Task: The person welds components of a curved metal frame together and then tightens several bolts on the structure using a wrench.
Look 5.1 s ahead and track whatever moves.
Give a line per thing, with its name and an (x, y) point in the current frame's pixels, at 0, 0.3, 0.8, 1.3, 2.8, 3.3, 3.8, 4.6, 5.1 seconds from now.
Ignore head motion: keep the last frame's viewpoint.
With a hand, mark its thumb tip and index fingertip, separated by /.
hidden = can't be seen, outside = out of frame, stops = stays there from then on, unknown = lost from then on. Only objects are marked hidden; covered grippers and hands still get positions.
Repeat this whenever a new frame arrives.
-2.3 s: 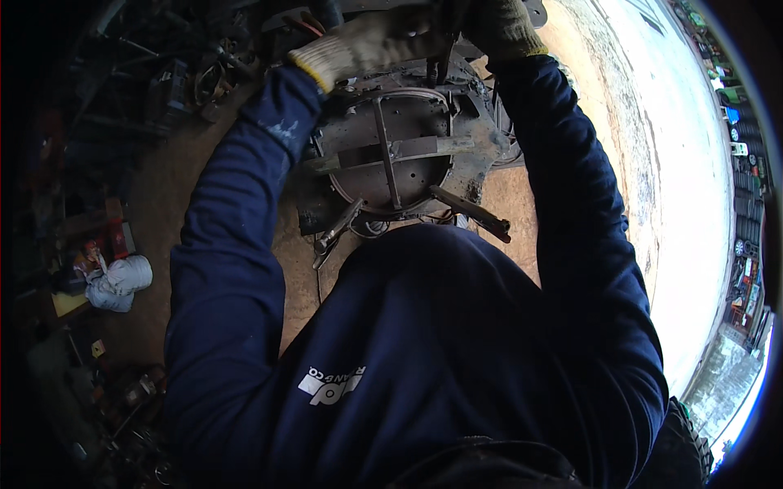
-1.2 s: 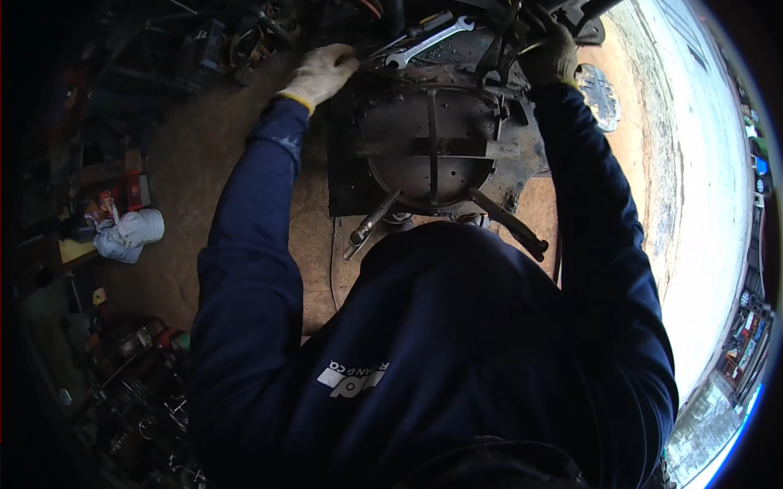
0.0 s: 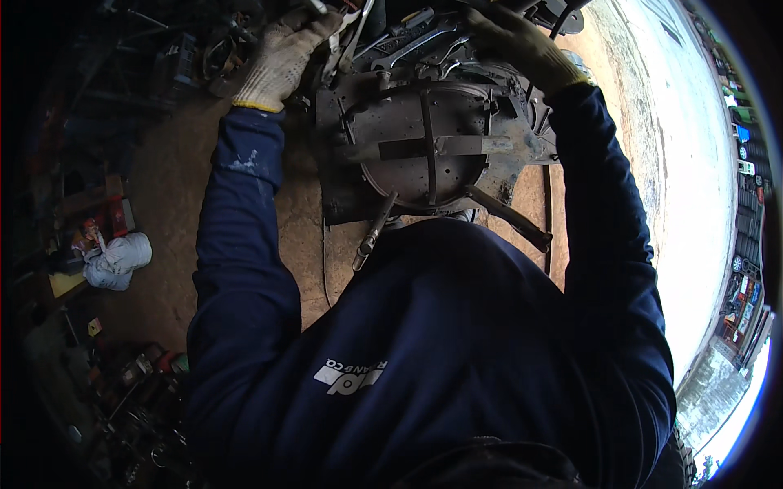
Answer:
silver locking pliers: (347, 34) (362, 40) (392, 52) (379, 58) (385, 65) (392, 62) (391, 47) (391, 41) (385, 39)
left hand: (327, 26)/(332, 15) (365, 36)/(371, 26) (378, 90)/(379, 89) (381, 95)/(389, 98) (398, 66)/(406, 51) (406, 66)/(408, 60) (413, 65)/(412, 64) (413, 65)/(409, 71) (407, 66)/(404, 71)
right hand: (466, 27)/(462, 22) (347, 32)/outside (343, 35)/outside (352, 44)/outside (355, 46)/outside (357, 33)/(329, 12) (383, 6)/outside (388, 6)/outside outside

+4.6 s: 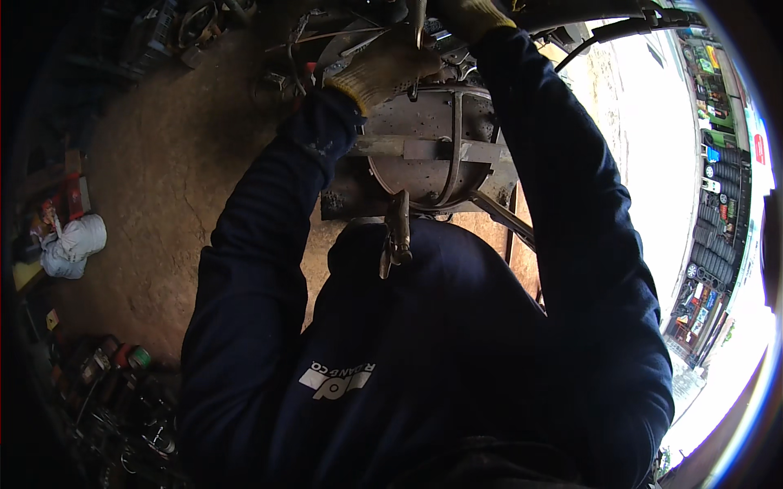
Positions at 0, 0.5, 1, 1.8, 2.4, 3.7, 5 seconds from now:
left hand: (443, 63)/(433, 68) (437, 63)/(428, 67) (439, 60)/(433, 62) (444, 59)/(435, 61) (439, 59)/(432, 58) (434, 57)/(421, 31) (393, 87)/(404, 91)

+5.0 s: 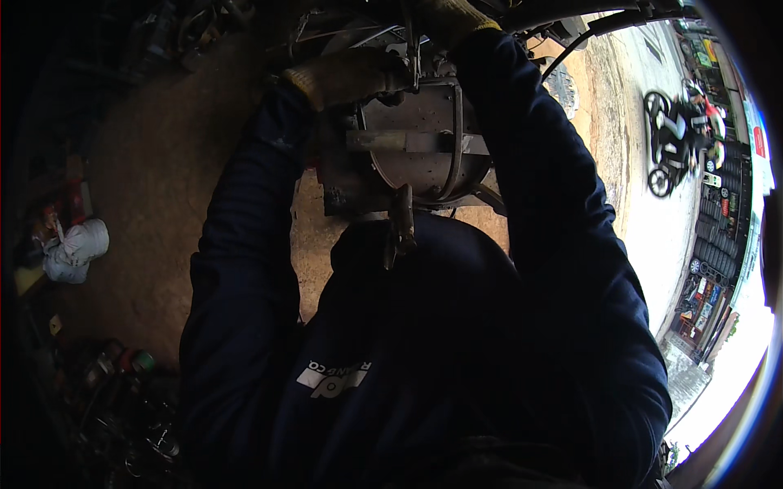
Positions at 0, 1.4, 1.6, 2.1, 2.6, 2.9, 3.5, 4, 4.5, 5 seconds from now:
silver locking pliers: (412, 43) (416, 29) (413, 28) (421, 30) (423, 31) (421, 32) (430, 30) (423, 37) (416, 38) (418, 24)
left hand: (394, 83)/(405, 87) (442, 52)/(424, 50) (439, 50)/(422, 48) (456, 59)/(428, 33) (443, 52)/(424, 47) (445, 50)/(429, 49) (454, 46)/(435, 28) (431, 70)/(430, 52) (408, 60)/(412, 72) (441, 57)/(429, 58)
right hand: outside outside outside outside outside outside outside outside (395, 5)/outside (413, 1)/outside

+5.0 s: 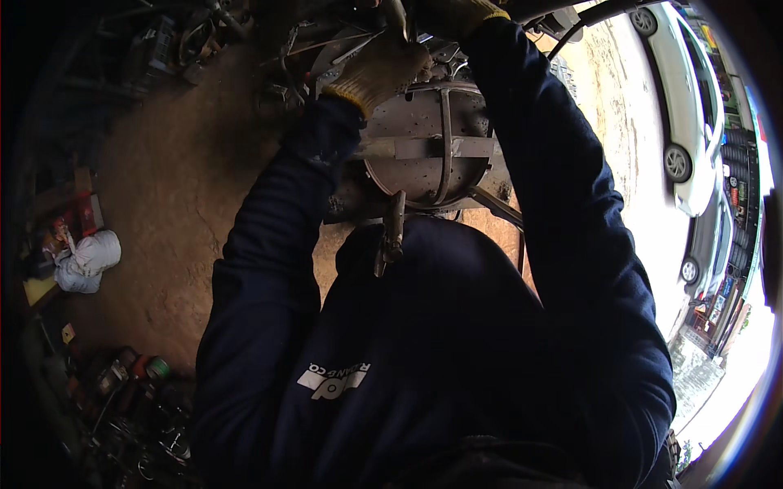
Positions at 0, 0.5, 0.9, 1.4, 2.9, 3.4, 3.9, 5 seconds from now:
silver locking pliers: (401, 29) (402, 27) (412, 29) (398, 28) hidden hidden hidden (417, 69)
left hand: (427, 60)/(416, 62) (428, 54)/(415, 61) (431, 55)/(417, 64) (415, 51)/(414, 37) (388, 100)/(406, 93) (393, 103)/(405, 97) (388, 85)/(403, 75) (413, 39)/(415, 22)
right hand: (394, 6)/outside (412, 1)/outside outside unknown

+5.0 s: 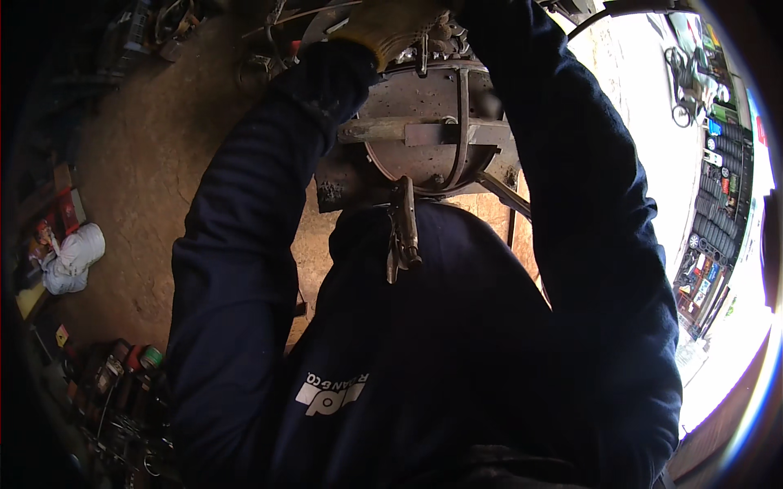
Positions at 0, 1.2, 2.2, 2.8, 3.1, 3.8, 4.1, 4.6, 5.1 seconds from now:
silver locking pliers: (425, 42) (424, 25) (429, 48) (422, 34) (425, 26) (421, 21) (418, 23) (415, 27) (410, 21)
left hand: (420, 9)/outside (370, 84)/(373, 71) (431, 12)/outside (443, 6)/(438, 15) (453, 7)/(448, 18) (437, 9)/(432, 13) (438, 18)/(428, 20) outside/(444, 8) (435, 14)/(430, 26)
right hand: outside outside outside outside outside outside outside outside (477, 50)/(465, 25)

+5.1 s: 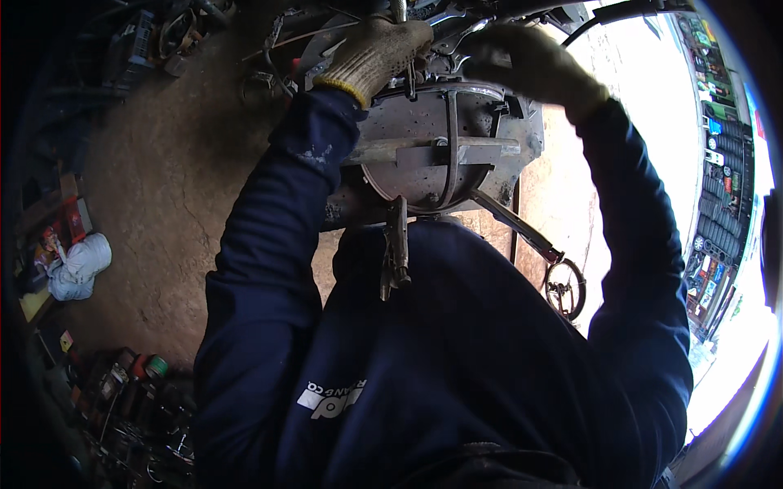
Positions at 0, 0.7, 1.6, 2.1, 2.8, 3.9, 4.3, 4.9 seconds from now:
silver locking pliers: (406, 44) (412, 54) (408, 61) (407, 58) (416, 58) (409, 13) stops
left hand: (431, 35)/(427, 47) (439, 38)/(432, 41) (418, 39)/(418, 31) (411, 34)/(412, 24) (442, 32)/(428, 36) (468, 90)/(457, 77) stops
right hand: (472, 71)/(461, 46) (480, 96)/(475, 81) outside outside outside (480, 98)/(472, 84) (481, 98)/(469, 83) (487, 97)/(471, 79)

